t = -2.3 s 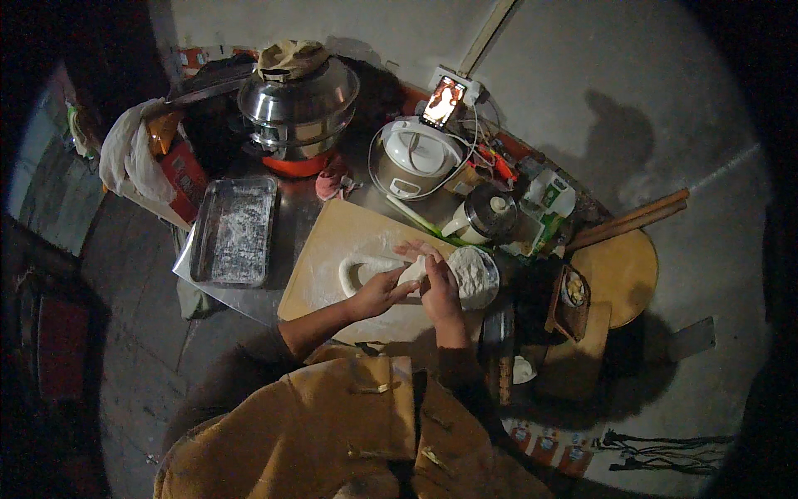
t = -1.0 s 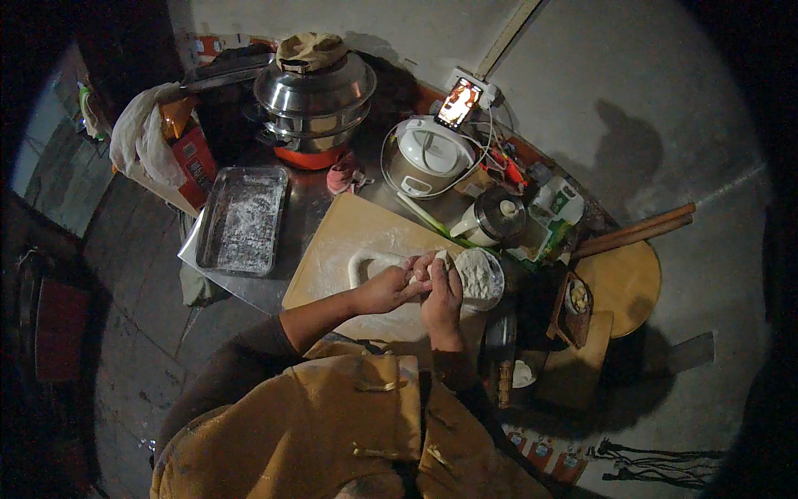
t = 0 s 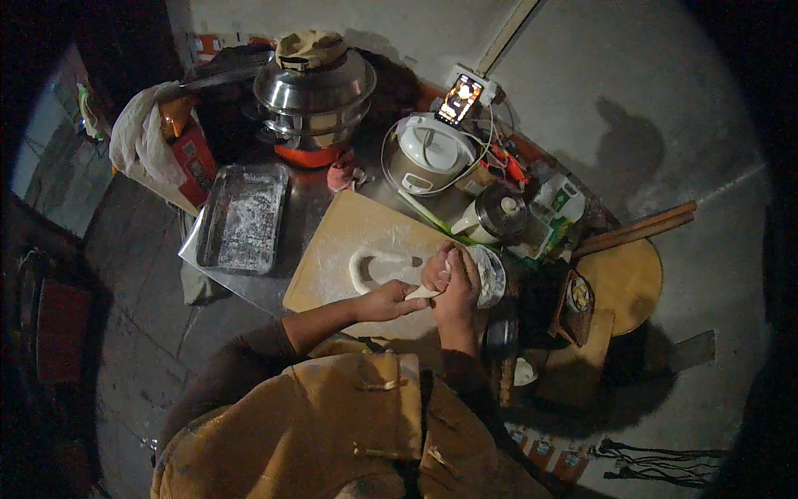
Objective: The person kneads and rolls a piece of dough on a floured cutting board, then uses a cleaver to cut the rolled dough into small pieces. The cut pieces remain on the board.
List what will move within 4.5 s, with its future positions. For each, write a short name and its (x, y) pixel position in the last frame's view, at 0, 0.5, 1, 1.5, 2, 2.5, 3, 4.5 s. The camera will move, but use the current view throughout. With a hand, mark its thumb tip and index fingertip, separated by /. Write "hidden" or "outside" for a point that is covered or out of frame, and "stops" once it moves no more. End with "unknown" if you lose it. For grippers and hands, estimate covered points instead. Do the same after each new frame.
long white dough rope: (372, 267) (372, 263) (387, 272) (391, 277) (425, 261) (415, 271) (395, 284) (420, 254)
left hand: (427, 307)/(426, 305) (432, 306)/(428, 292) (402, 224)/(400, 251) (414, 237)/(414, 257) (423, 277)/(427, 247) (388, 288)/(387, 275) (414, 236)/(416, 265) (420, 274)/(416, 273)
right hand: (467, 244)/(452, 270) (437, 257)/(424, 248) (390, 295)/(386, 292) (382, 300)/(378, 293) (420, 250)/(418, 257) (532, 232)/(510, 253) (446, 269)/(445, 264) (425, 230)/(419, 225)

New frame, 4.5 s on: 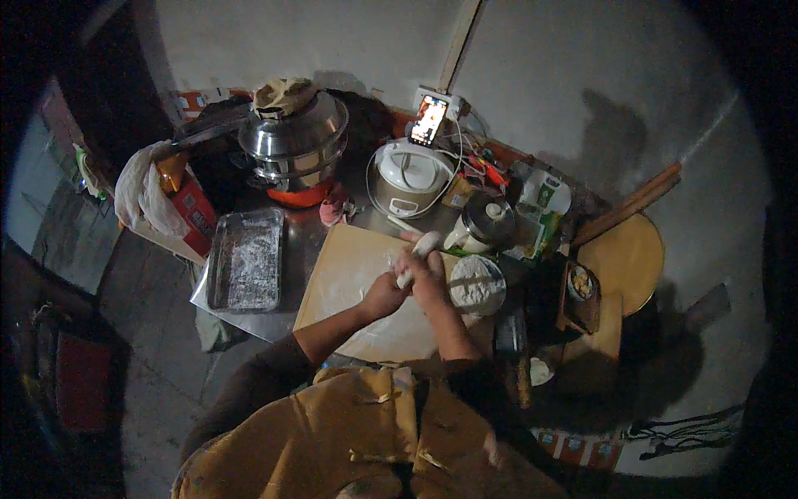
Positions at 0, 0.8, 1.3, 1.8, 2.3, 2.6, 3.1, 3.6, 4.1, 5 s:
long white dough rope: (409, 269) (399, 274) (409, 285) (416, 284) (412, 284) (409, 286) (392, 270) (396, 312) (409, 288) (430, 287)
left hand: (414, 289)/(411, 289) (417, 296)/(416, 288) (418, 301)/(411, 299) (406, 305)/(405, 305) (389, 301)/(395, 294) (383, 295)/(389, 292) (409, 244)/(406, 243) (427, 229)/(420, 254) (429, 261)/(434, 244) (428, 309)/(419, 308)
right hand: (407, 245)/(402, 242) (399, 246)/(394, 245) (433, 232)/(424, 230) (474, 229)/(462, 227) (482, 235)/(472, 236) (481, 236)/(471, 238) (412, 278)/(410, 277) (403, 288)/(403, 282) (417, 256)/(417, 264) (518, 214)/(498, 250)

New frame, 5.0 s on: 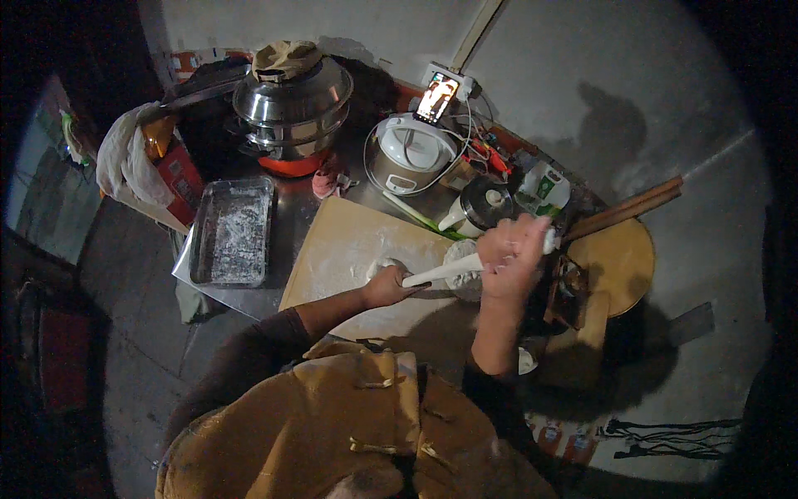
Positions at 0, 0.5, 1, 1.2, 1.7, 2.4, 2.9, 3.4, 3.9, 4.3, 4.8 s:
long white dough rope: (430, 274) (497, 267) (369, 277) (349, 286) (325, 294) (323, 289) (335, 274) (331, 283) (326, 289) (355, 288) (334, 277)
left hand: (422, 293)/(412, 291) (430, 259)/(430, 250) (331, 274)/(340, 258) (325, 272)/(331, 262) (364, 331)/(369, 306) (347, 318)/(352, 291) (403, 280)/(409, 257) (378, 300)/(377, 269) (367, 326)/(371, 312) (331, 290)/(335, 275) (366, 298)/(369, 272)
right hand: (538, 214)/(512, 247) (632, 289)/(625, 291) (476, 307)/(478, 306) (446, 306)/(453, 301) (379, 332)/(383, 316) (415, 336)/(419, 321) (416, 278)/(429, 256) (421, 313)/(436, 296) (420, 330)/(424, 315) (476, 328)/(475, 320) (376, 302)/(381, 287)

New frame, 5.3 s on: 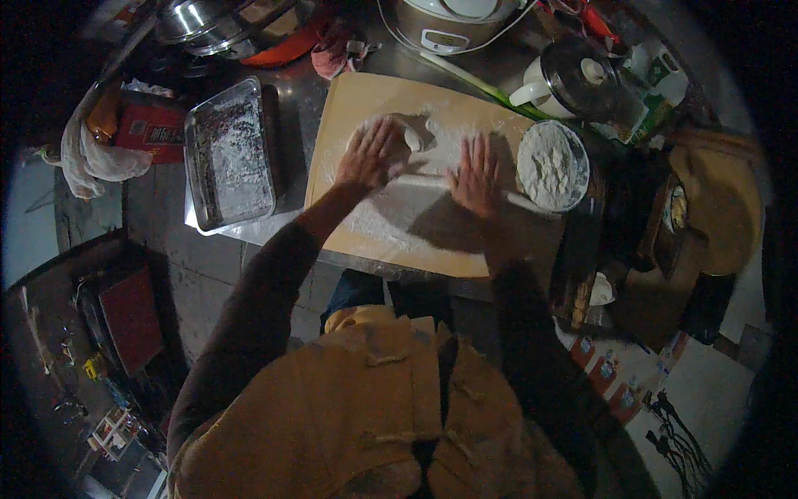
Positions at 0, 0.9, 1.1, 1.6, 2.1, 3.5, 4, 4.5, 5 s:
long white dough rope: (405, 180) (447, 175) (413, 170) (350, 169) (340, 177) (340, 195) (329, 195) (331, 193) (330, 188)
steel cleaver: (579, 231) (579, 231) (579, 231) (579, 231) (579, 231) (579, 231) (579, 231) (590, 213) (588, 228)
left hand: (396, 170)/(393, 134) (434, 111)/(454, 127) (381, 122)/(387, 132) (335, 138)/(329, 127) (402, 238)/(413, 209) (332, 216)/(334, 202) (438, 224)/(440, 188) (483, 206)/(484, 176) (497, 213)/(494, 177)
right hand: (449, 171)/(463, 146) (445, 202)/(451, 195) (460, 215)/(468, 202) (510, 222)/(517, 208) (435, 237)/(438, 218) (462, 213)/(472, 186) (547, 262)/(571, 246) (552, 271)/(571, 260) (558, 288)/(572, 280)

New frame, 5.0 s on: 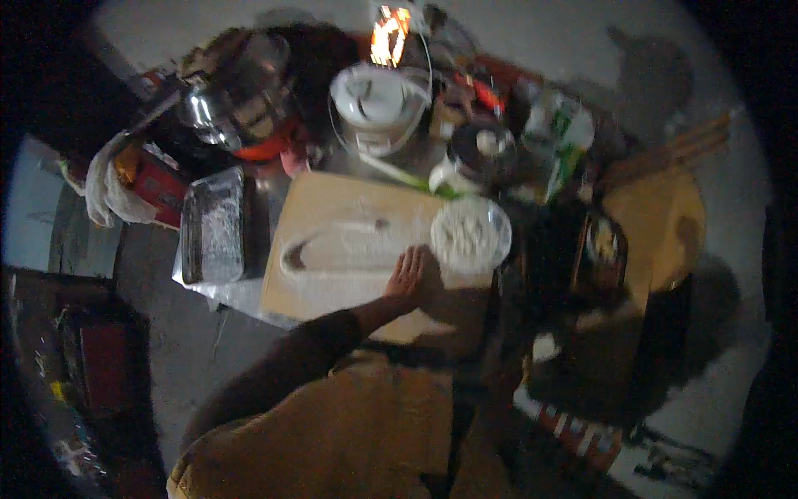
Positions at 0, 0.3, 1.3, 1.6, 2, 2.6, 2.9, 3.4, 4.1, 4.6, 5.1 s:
long white dough rope: (288, 264) (287, 261) (288, 259) (287, 258) (287, 257) (288, 257) (288, 256) (288, 255) (287, 254) (299, 253) (300, 249)
steel cleaver: (511, 284) (502, 301) (437, 291) (418, 280) (409, 280) (409, 267) (399, 268) (394, 261) (387, 269) (409, 261) (401, 270)
left hand: (429, 287)/(423, 255) (405, 276)/(400, 247) (373, 293)/(375, 279) (370, 295)/(376, 279) (373, 296)/(377, 282) (368, 288)/(368, 276) (368, 284)/(367, 276) (369, 289)/(367, 280) (365, 297)/(365, 285) (378, 285)/(375, 277) (377, 285)/(375, 279)
right hand: (496, 348)/(510, 339) (475, 349)/(487, 340) (439, 331)/(445, 334) (430, 331)/(435, 330) (418, 327)/(426, 325) (413, 315)/(420, 316) (410, 317)/(417, 320) (409, 306)/(413, 301) (399, 315)/(404, 307) (423, 309)/(431, 310) (414, 309)/(421, 312)

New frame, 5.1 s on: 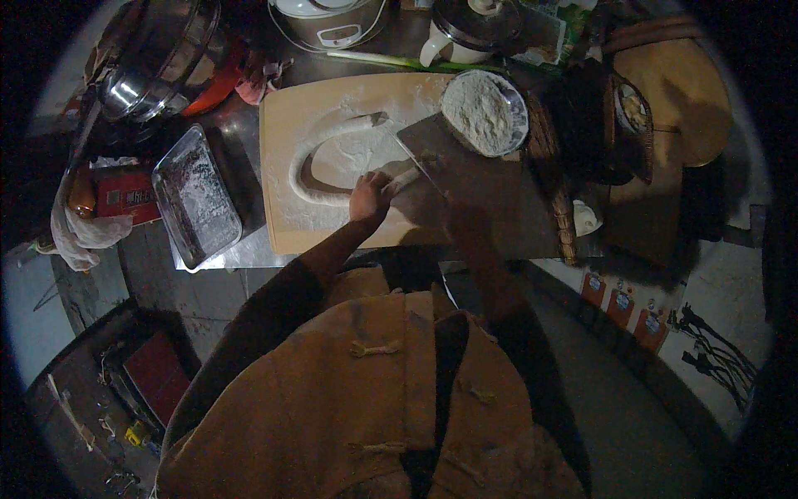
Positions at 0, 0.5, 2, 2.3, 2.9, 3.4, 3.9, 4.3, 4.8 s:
long white dough rope: (294, 177) (295, 174) (298, 171) (298, 169) (298, 169) (298, 164) stops
steel cleaver: (418, 163) (405, 158) (432, 140) (417, 148) (414, 158) (405, 155) (399, 152) (395, 162) (393, 160)
left hand: (393, 187)/(388, 181) (393, 203)/(390, 191) (392, 178)/(385, 165) (397, 183)/(392, 173) (392, 183)/(388, 172) (385, 179)/(378, 170) (378, 192)/(373, 182) (379, 197)/(375, 184) (369, 188)/(364, 178)
right hand: (442, 202)/(450, 204) (443, 212)/(448, 206) (449, 197)/(455, 192) (448, 203)/(453, 198) (435, 208)/(439, 203) (440, 214)/(442, 195) (427, 203)/(435, 202) stops

